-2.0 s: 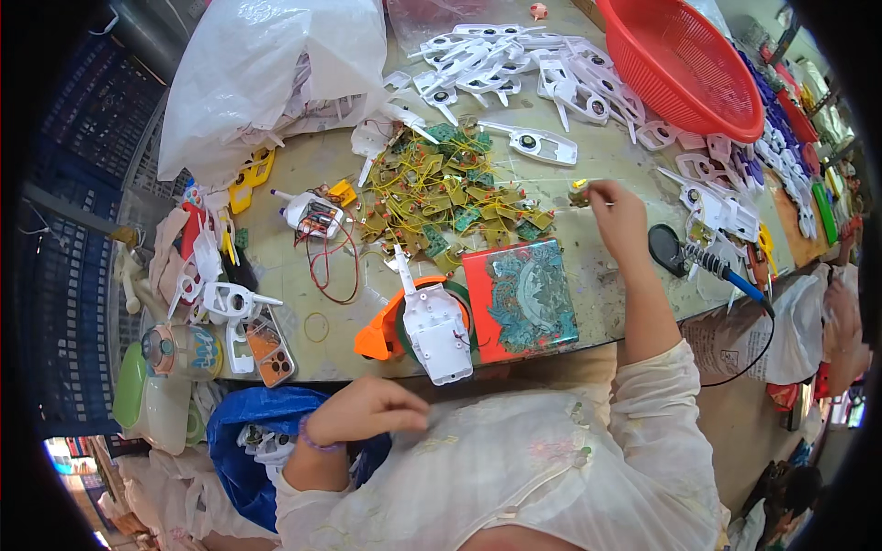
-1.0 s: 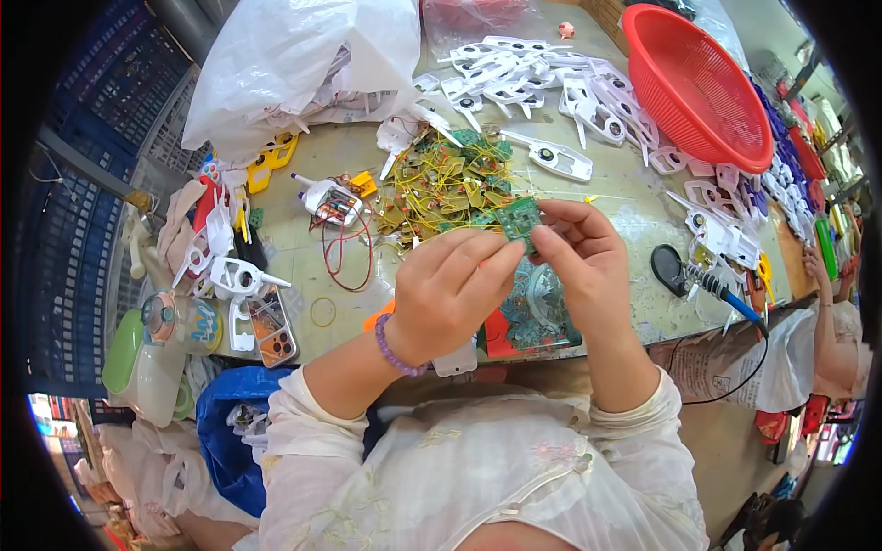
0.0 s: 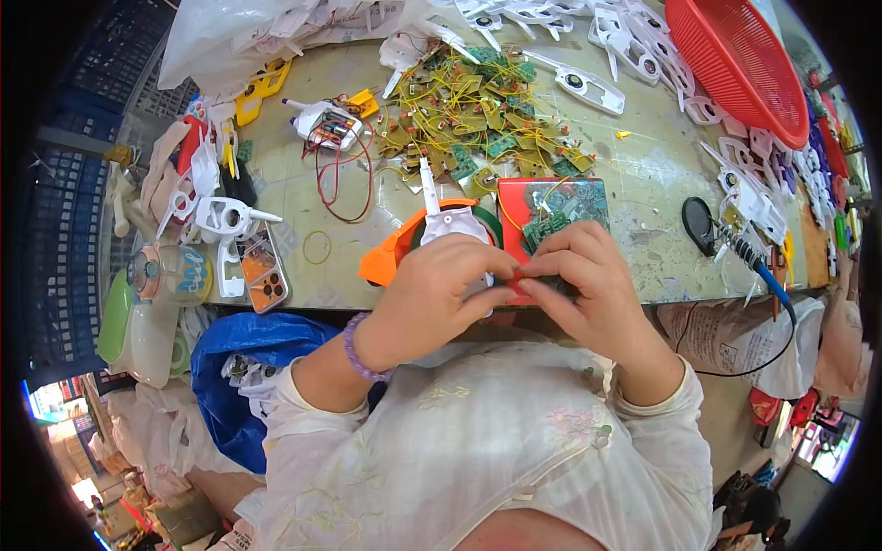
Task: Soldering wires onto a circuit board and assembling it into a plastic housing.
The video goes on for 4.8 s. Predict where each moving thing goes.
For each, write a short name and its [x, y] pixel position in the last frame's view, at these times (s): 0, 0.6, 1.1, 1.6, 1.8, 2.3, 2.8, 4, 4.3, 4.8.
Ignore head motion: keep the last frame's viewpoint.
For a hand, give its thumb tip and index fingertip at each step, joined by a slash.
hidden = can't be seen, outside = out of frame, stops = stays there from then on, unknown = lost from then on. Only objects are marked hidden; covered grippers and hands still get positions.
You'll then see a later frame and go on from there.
blue and black soldering iron: [758, 266] [758, 266] [758, 266] [758, 266] [758, 266] [758, 267] [747, 368] [624, 338] [663, 296] [581, 179]
left hand: [502, 289]/[503, 269] [503, 254]/[497, 238] [504, 272]/[506, 259] [512, 267]/[517, 255] stops
right hand: [529, 288]/[536, 272] [531, 324]/[530, 315] [534, 328]/[535, 319] [560, 269]/[566, 238] [691, 280]/[707, 274] [777, 272]/[773, 266] [770, 402]/[761, 387] [650, 402]/[644, 368] [671, 375]/[695, 328] [571, 234]/[571, 207]

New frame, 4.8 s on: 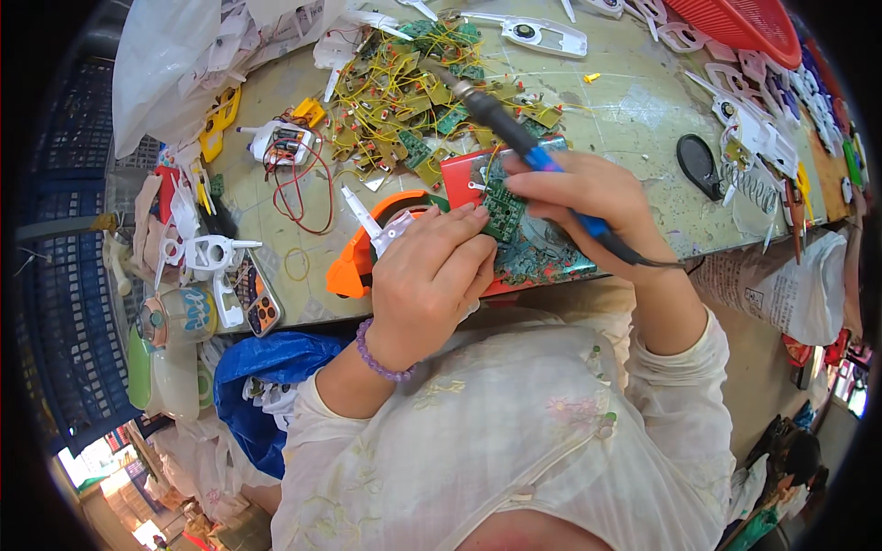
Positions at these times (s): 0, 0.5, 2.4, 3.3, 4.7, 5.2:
green circuit board with yellow wires: [503, 211] [493, 215] [499, 212] [499, 212] [457, 203] [411, 252]
blue and black soldering iron: [524, 143] [501, 160] [628, 280] [645, 274] [770, 209] [770, 209]
left hand: [483, 252]/[484, 238] [472, 309]/[479, 293] [476, 255]/[479, 246] [480, 257]/[479, 247] [464, 238]/[453, 177] [404, 278]/[406, 210]
right hand: [533, 207]/[519, 179] [516, 212]/[498, 189] [717, 306]/[668, 300] [742, 287]/[683, 281] [643, 246]/[652, 222] [483, 252]/[449, 159]

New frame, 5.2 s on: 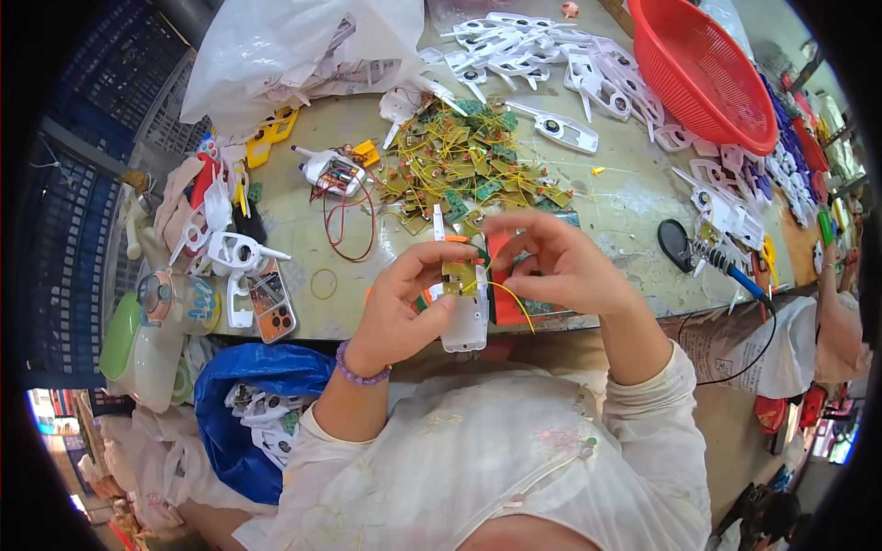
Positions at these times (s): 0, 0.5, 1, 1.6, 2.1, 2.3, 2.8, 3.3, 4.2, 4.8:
green circuit board with yellow wires: [459, 278] [437, 263] [439, 258] [434, 255] [437, 265] [438, 263] [442, 255] hidden hidden hidden
white housing front with speaker: [562, 131] [562, 131] [562, 131] [562, 131] [562, 131] [562, 131] [562, 131] [562, 131] [561, 184] [523, 246]
left hand: [448, 299]/[462, 245] [431, 279]/[431, 238] [423, 270]/[430, 234] [412, 261]/[423, 234] [417, 275]/[428, 242] [421, 274]/[430, 241] [452, 276]/[430, 228] [491, 261]/[488, 240] [453, 263]/[452, 253] [512, 284]/[514, 279]
right hand: [512, 288]/[498, 214] [504, 309]/[479, 292] [508, 298]/[477, 277] [497, 294]/[464, 271] [500, 293]/[499, 195] [489, 290]/[477, 236] [471, 275]/[468, 257] [510, 248]/[502, 233] [599, 180]/[589, 177] [615, 243]/[616, 225]

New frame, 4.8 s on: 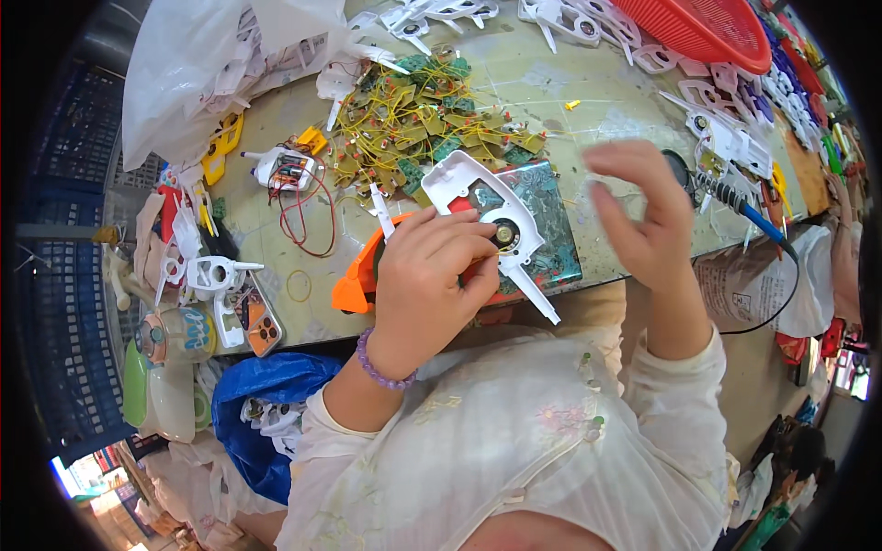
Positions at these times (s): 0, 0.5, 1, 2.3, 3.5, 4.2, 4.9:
blue and black soldering iron: [741, 207] [747, 211] [747, 319] [626, 291] [641, 239] [642, 234] [657, 271]
left hand: [485, 257]/[485, 251] [491, 259]/[490, 253] [492, 257]/[487, 256] [492, 266]/[493, 261] [500, 267]/[501, 253] [487, 276]/[489, 264] [494, 264]/[500, 262]
right hand: [602, 192]/[599, 171] [758, 214]/[759, 211] [794, 350]/[782, 337] [681, 321]/[677, 300] [677, 311]/[678, 266] [670, 306]/[673, 264] [712, 337]/[699, 298]

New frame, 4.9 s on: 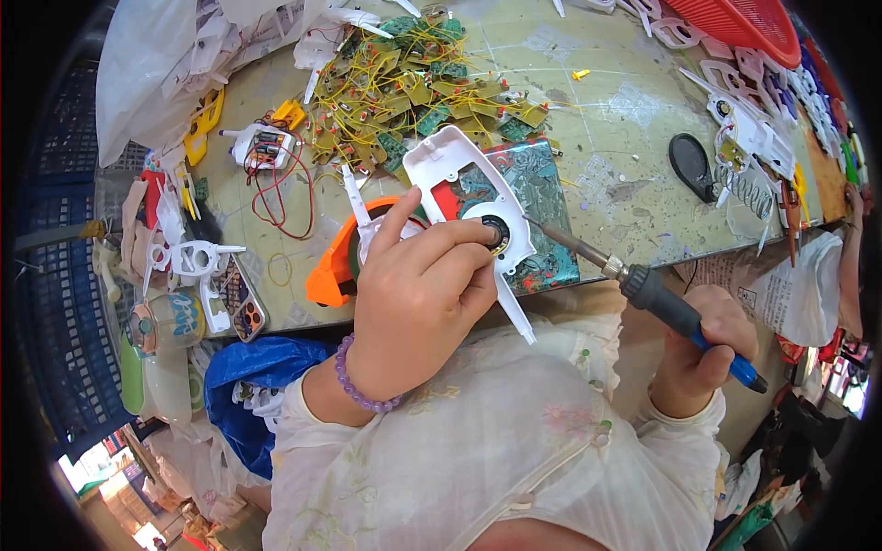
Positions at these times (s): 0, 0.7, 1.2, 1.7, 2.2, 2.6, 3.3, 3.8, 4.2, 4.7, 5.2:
blue and black soldering iron: [664, 304] [646, 309] [629, 306] [628, 302] [770, 252] [790, 234] [772, 212] [774, 244] stops
white plastic housing back half: [387, 242] [387, 242] [387, 242] [387, 242] [387, 242] [387, 242] [387, 242] [387, 242] [417, 289] [429, 258] [344, 351]
white housing front with speaker: [471, 202] [471, 202] [471, 202] [471, 202] [471, 202] [471, 202] [471, 202] [477, 197] [458, 211] [442, 222] [357, 324]
left hand: [476, 259]/[481, 260] [478, 262]/[478, 260] [480, 263]/[481, 259] [481, 264]/[480, 260] [480, 261]/[476, 257] [472, 261]/[472, 259] [479, 253]/[476, 251] [402, 264]/[390, 231] [409, 274]/[382, 236] [390, 299]/[346, 220] [334, 406]/[306, 345]
right hand: [716, 369]/[708, 320] [704, 361]/[694, 320] [687, 348]/[682, 316] [698, 323]/[684, 303] [782, 316]/[783, 288] [814, 237]/[799, 231] [784, 208]/[781, 199] [537, 313]/[516, 301] [350, 303]/[282, 284] [362, 174]/[372, 154] [283, 341]/[266, 294]

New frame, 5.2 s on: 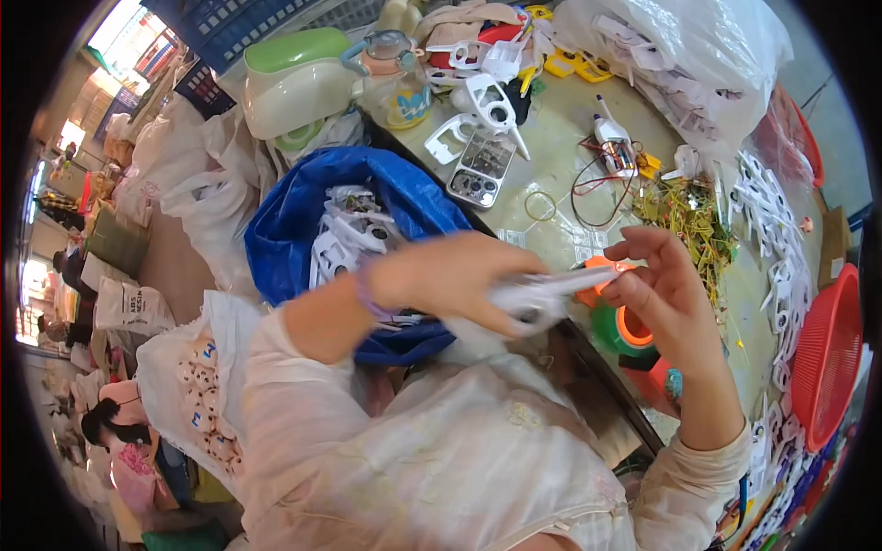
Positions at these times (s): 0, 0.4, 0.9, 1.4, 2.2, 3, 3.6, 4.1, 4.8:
white plastic housing back half: [528, 306] [380, 296] hidden hidden hidden hidden hidden hidden hidden
white housing front with speaker: [532, 299] [390, 290] [390, 290] hidden hidden hidden hidden hidden hidden
white battery tester with red wires: [615, 147] [615, 147] [615, 147] [602, 136] [580, 150] [576, 150] [555, 138] stops
large white plastic bag of housings: [682, 66] [682, 66] [682, 66] [682, 66] [682, 66] [682, 66] [677, 31] [684, 44] [686, 71]
left hand: [506, 330]/[533, 273] [321, 285]/[339, 262] [552, 202]/[563, 179] [615, 183]/[621, 143] [749, 343]/[755, 315] [591, 170]/[593, 165] [581, 8]/outside outside [677, 188]/[690, 187]
right hand: [623, 279]/[623, 241] [508, 383]/[510, 346] [533, 405]/[536, 375] [764, 401]/[763, 391] [762, 135]/[765, 124] [779, 173]/[775, 157] [717, 146]/[740, 147] [761, 129]/[756, 136] [752, 188]/[755, 176]

